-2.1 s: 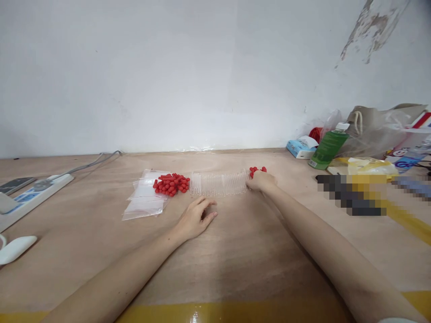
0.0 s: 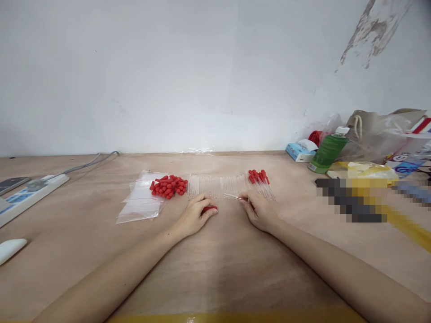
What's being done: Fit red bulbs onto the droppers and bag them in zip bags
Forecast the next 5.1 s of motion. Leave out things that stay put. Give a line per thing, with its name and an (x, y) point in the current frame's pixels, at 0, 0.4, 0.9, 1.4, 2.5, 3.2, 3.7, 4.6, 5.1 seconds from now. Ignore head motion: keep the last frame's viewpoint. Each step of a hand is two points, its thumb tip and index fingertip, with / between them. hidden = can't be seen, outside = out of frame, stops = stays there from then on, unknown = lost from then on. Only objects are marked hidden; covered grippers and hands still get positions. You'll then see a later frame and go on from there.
clear glass dropper tube: (234, 196) (226, 207) (226, 213) (224, 217) (265, 186) hidden hidden hidden hidden
red rubber bulb: (210, 208) (209, 207) (211, 214) (212, 218) (259, 174) hidden hidden hidden hidden
clear glass dropper tube: hidden hidden hidden hidden hidden hidden (234, 185) (225, 213) (228, 202)
red rubber bulb: hidden hidden hidden hidden hidden hidden hidden (161, 174) (180, 175)
left hand: (217, 209)/(218, 211) (216, 209)/(215, 208) (218, 216)/(218, 217) (218, 220)/(218, 221) (213, 211)/(218, 203) (213, 212)/(217, 207) (193, 185)/(192, 174) (168, 174)/(165, 174) (179, 171)/(183, 171)
right hand: (244, 202)/(240, 202) (237, 211)/(232, 212) (235, 213)/(233, 216) (230, 215)/(234, 221) (260, 183)/(270, 195) (249, 181)/(249, 181) (240, 189)/(244, 189) (228, 214)/(231, 214) (233, 203)/(233, 205)

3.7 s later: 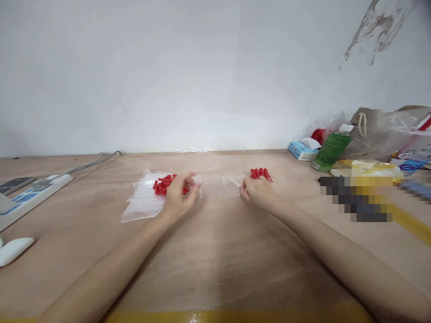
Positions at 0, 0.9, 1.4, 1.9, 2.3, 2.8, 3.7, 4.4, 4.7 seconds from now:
clear glass dropper tube: (236, 184) (228, 212) (232, 201) (229, 202) (227, 208) (228, 214) (251, 181) hidden hidden
red rubber bulb: hidden (164, 173) (183, 174) (214, 204) (215, 208) (216, 215) (247, 172) (249, 176) (249, 176)
left hand: (197, 184)/(195, 173) (171, 174)/(168, 173) (183, 170)/(186, 170) (219, 207)/(216, 201) (220, 210)/(222, 210) (223, 217)/(223, 218) (215, 214)/(217, 203) (216, 214)/(219, 209) (216, 214)/(218, 211)
right hand: (243, 187)/(247, 188) (231, 213)/(235, 213) (236, 202)/(236, 203) (235, 205)/(232, 205) (234, 208)/(230, 210) (232, 212)/(232, 217) (252, 177)/(256, 184) (249, 181)/(249, 181) (248, 179)/(249, 180)

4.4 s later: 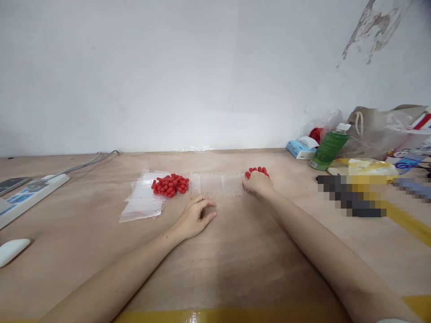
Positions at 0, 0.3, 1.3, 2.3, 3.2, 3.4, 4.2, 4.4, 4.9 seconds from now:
clear glass dropper tube: hidden hidden (232, 197) (227, 204) (227, 211) (226, 212) (261, 172) hidden hidden
red rubber bulb: hidden hidden (149, 176) (214, 206) (214, 212) (214, 214) (255, 164) (256, 167) (256, 167)
left hand: (215, 213)/(218, 208) (215, 213)/(217, 210) (160, 176)/(157, 179) (217, 208)/(219, 209) (218, 214)/(221, 215) (219, 215)/(221, 216) (214, 210)/(219, 201) (215, 210)/(219, 205) (215, 211)/(219, 208)
right hand: (248, 180)/(248, 180) (247, 178)/(247, 179) (238, 203)/(232, 200) (237, 206)/(231, 204) (236, 211)/(233, 213) (233, 213)/(232, 216) (263, 175)/(264, 180) (263, 176)/(264, 183) (263, 179)/(266, 186)

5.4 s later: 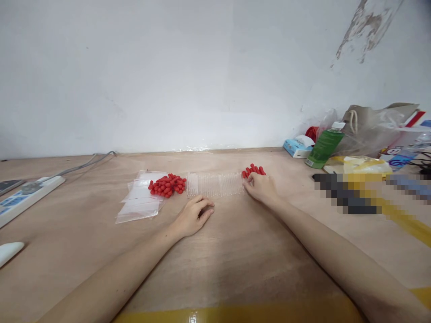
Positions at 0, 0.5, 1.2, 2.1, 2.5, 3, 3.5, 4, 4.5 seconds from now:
clear glass dropper tube: hidden hidden (231, 185) (229, 195) (224, 203) (224, 209) (221, 213) (238, 190) hidden
red rubber bulb: hidden hidden (142, 181) (183, 177) (210, 205) (210, 211) (210, 215) (227, 182) hidden
left hand: (212, 210)/(216, 209) (211, 210)/(216, 208) (151, 181)/(147, 185) (184, 178)/(185, 176) (214, 207)/(216, 208) (215, 212)/(217, 214) (216, 217)/(217, 218) (211, 211)/(213, 195) (210, 210)/(213, 200)
right hand: (247, 180)/(249, 183) (244, 179)/(246, 185) (239, 190)/(236, 188) (236, 198)/(231, 197) (233, 205)/(227, 205) (230, 208)/(226, 210) (227, 212)/(224, 217) (238, 197)/(236, 202) (248, 180)/(252, 187)

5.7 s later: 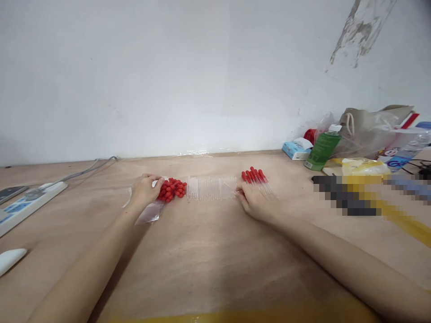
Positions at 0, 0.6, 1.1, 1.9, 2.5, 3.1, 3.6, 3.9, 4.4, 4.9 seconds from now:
clear glass dropper tube: (232, 188) (232, 196) (234, 196) (223, 208) (224, 211) (221, 214) (246, 180) (250, 184) hidden hidden
red rubber bulb: (160, 181) (172, 175) (185, 187) (207, 209) (208, 212) (208, 215) (237, 170) (244, 174) hidden hidden
left hand: (162, 178)/(162, 179) (171, 178)/(170, 177) unknown
right hand: (239, 194)/(235, 193) (240, 200)/(237, 200) (243, 199)/(240, 200) (233, 210)/(231, 211) (232, 210)/(229, 212) (226, 213)/(228, 220) (247, 183)/(248, 192) (252, 179)/(255, 187) (247, 183)/(255, 192) (238, 184)/(239, 186)

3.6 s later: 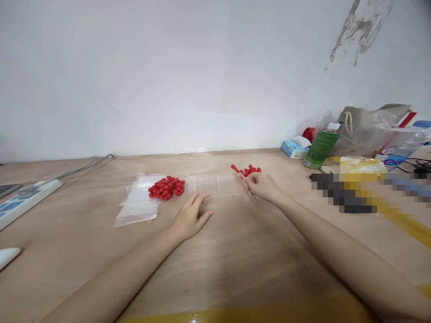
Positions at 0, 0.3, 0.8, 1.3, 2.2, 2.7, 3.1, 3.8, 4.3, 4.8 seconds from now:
red rubber bulb: (235, 168) (242, 172) hidden hidden hidden hidden hidden hidden hidden hidden
clear glass dropper tube: hidden hidden hidden hidden (239, 184) (234, 194) (227, 201) (222, 210) (222, 215) (228, 208)
red rubber bulb: hidden hidden hidden hidden (171, 182) (182, 179) (209, 204) (209, 211) (210, 217) (216, 206)
left hand: (210, 211)/(211, 196) (210, 212)/(212, 202) (210, 212)/(213, 205) (210, 211)/(212, 206) (173, 184)/(173, 185) (181, 182)/(182, 180) (212, 209)/(204, 209) (214, 212)/(217, 212) (217, 219)/(219, 220) (211, 213)/(213, 201)
right hand: (245, 181)/(246, 190) (250, 177)/(253, 185) (245, 182)/(253, 190) (236, 182)/(238, 184) (244, 192)/(240, 188) (241, 199)/(236, 197) (233, 205)/(230, 203) (229, 210)/(225, 212) (226, 214)/(229, 218) (233, 208)/(232, 213)

